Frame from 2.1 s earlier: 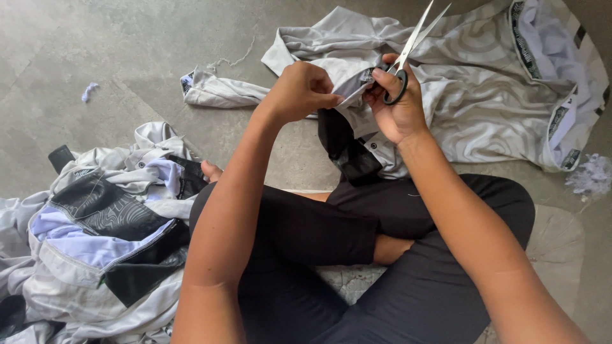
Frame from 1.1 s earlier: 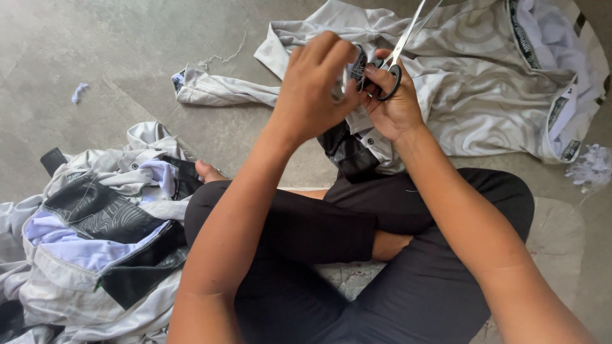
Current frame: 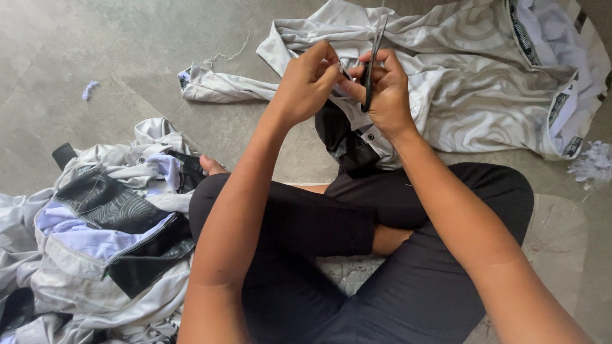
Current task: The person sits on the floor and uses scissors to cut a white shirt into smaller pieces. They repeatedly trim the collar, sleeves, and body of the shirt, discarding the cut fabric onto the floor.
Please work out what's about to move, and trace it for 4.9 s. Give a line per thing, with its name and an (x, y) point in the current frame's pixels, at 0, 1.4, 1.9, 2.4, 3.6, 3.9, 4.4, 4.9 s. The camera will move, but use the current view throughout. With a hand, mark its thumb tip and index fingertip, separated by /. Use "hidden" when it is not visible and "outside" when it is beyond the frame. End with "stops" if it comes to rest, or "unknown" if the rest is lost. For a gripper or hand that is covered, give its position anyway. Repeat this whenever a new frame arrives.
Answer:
black-handled scissors: (370, 69) (368, 119) (367, 113) (364, 111) (365, 108) (366, 107) (360, 109) (364, 104)
white patterned shirt with black collar: (449, 80) (447, 99) (448, 95) (444, 95) (447, 98) (449, 99) (449, 95) (452, 93)
left hand: (334, 68)/(333, 73) (315, 119)/(303, 107) (341, 130)/(358, 123) (331, 120)/(327, 133) (338, 121)/(340, 123) (336, 118)/(342, 120) (344, 122)/(335, 124) (331, 116)/(332, 114)
right hand: (342, 82)/(362, 63) (349, 133)/(357, 115) (347, 129)/(356, 109) (347, 125)/(354, 108) (347, 121)/(354, 103) (347, 121)/(354, 103) (341, 123)/(349, 99) (345, 118)/(355, 94)

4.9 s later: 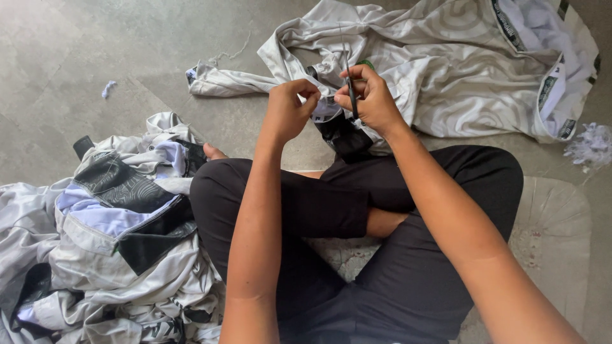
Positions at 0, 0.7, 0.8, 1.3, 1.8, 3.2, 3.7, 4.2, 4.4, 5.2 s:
black-handled scissors: (350, 84) (329, 113) (328, 111) (328, 102) (328, 95) (356, 66) (372, 61) (374, 64) (377, 60) (401, 41)
left hand: (320, 95)/(321, 94) (293, 82)/(295, 83) (296, 83)/(299, 84) (303, 80)/(303, 80) (310, 83)/(311, 85) (292, 74)/(291, 87) (270, 100)/(273, 103) (250, 66)/(248, 68) (223, 38)/(222, 43) (302, 67)/(285, 51)
right hand: (333, 98)/(342, 76) (337, 102)/(321, 128) (338, 101)/(318, 124) (335, 115)/(315, 111) (331, 110)/(315, 106) (348, 82)/(341, 70) (360, 72)/(361, 61) (360, 75)/(363, 63) (364, 73)/(365, 61) (383, 52)/(389, 41)

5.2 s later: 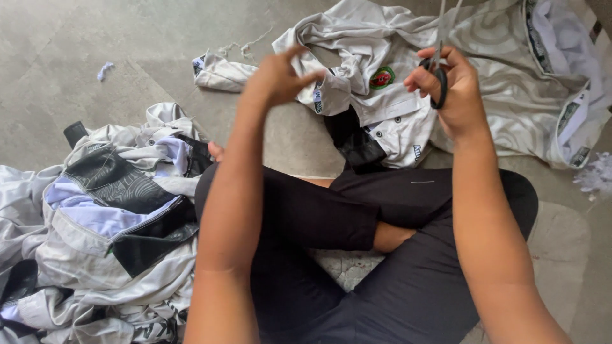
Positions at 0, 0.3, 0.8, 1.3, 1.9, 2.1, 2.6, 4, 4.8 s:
black-handled scissors: (436, 61) (482, 65) (458, 77) (441, 85) (401, 87) (408, 87) (410, 85) (413, 93) (415, 135)
left hand: (323, 74)/(304, 52) (281, 78)/(287, 62) (336, 99)/(342, 66) (328, 86)/(317, 93) (329, 78)/(323, 67) (361, 113)/(357, 113) (370, 100)/(368, 105) (364, 80)/(363, 89) (357, 116)/(358, 117)
right hand: (416, 71)/(423, 58) (460, 66)/(471, 59) (432, 89)/(454, 77) (420, 102)/(437, 85) (393, 107)/(397, 90) (397, 105)/(400, 89) (395, 103)/(401, 88) (402, 95)/(400, 101) (404, 145)/(413, 153)

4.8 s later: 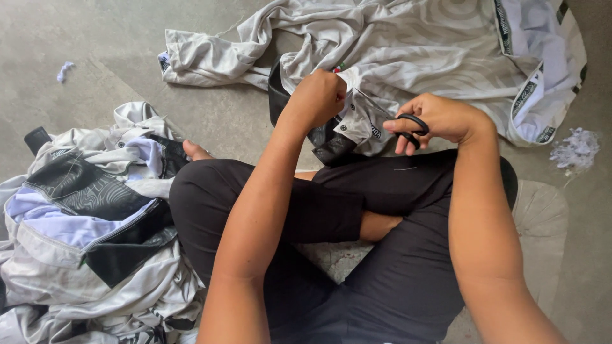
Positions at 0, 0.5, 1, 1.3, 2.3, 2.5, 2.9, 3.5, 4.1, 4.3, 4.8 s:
black-handled scissors: (394, 118) (387, 118) (374, 119) (364, 130) (371, 125) (372, 126) (368, 133) (369, 130) (369, 130) (372, 130) (375, 131)
right hand: (383, 129)/(394, 137) (374, 121)/(382, 136) (363, 123)/(372, 141) (354, 129)/(361, 147) (359, 129)/(371, 144) (358, 130)/(373, 147) (356, 138)/(367, 153) (360, 131)/(366, 146) (358, 134)/(369, 146) stops

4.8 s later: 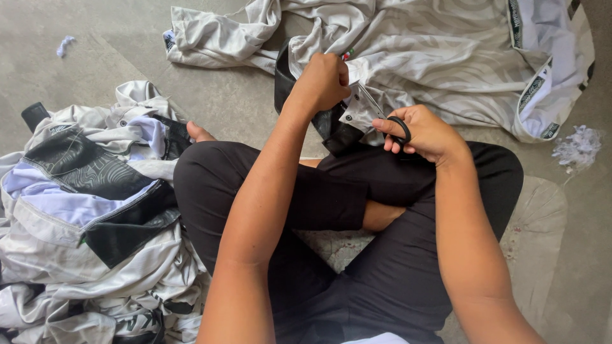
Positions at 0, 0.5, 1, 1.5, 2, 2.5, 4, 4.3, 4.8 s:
black-handled scissors: (384, 118) (383, 124) (380, 114) (375, 100) (423, 76) (411, 78) (407, 70) (413, 70) (384, 76)
left hand: (342, 91)/(341, 92) (330, 87)/(335, 91) outside (219, 1)/outside (327, 96)/(325, 66) (302, 53)/(288, 30) (370, 132)/(361, 99) (336, 94)/(339, 76) (351, 90)/(353, 79)
right hand: (372, 122)/(382, 134) (372, 130)/(381, 142) (372, 127)/(385, 131) (370, 117)/(378, 117) (402, 80)/(411, 76) (391, 91)/(404, 76) (387, 80)/(394, 72) (388, 79)/(401, 69) (361, 91)/(376, 74)

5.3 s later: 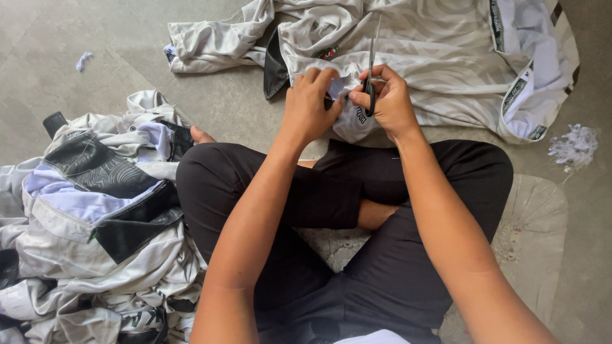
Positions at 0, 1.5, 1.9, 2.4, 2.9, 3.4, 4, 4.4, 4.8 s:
black-handled scissors: (370, 78) (371, 100) (367, 119) (352, 119) (339, 118) (341, 113) (342, 111) (348, 103) (352, 91)
left hand: (339, 102)/(337, 84) (308, 107)/(310, 109) (302, 97)/(309, 99) (294, 86)/(298, 95) (300, 80)/(300, 87) (302, 80)/(304, 87) (306, 90)/(307, 92) (289, 82)/(288, 86) (219, 18)/(227, 20)
right hand: (348, 96)/(362, 76) (359, 107)/(369, 105) (358, 127)/(366, 127) (352, 120)/(351, 134) (342, 116)/(336, 130) (343, 112)/(338, 125) (343, 104)/(347, 119) (348, 100)/(350, 115) (351, 96)/(348, 107)

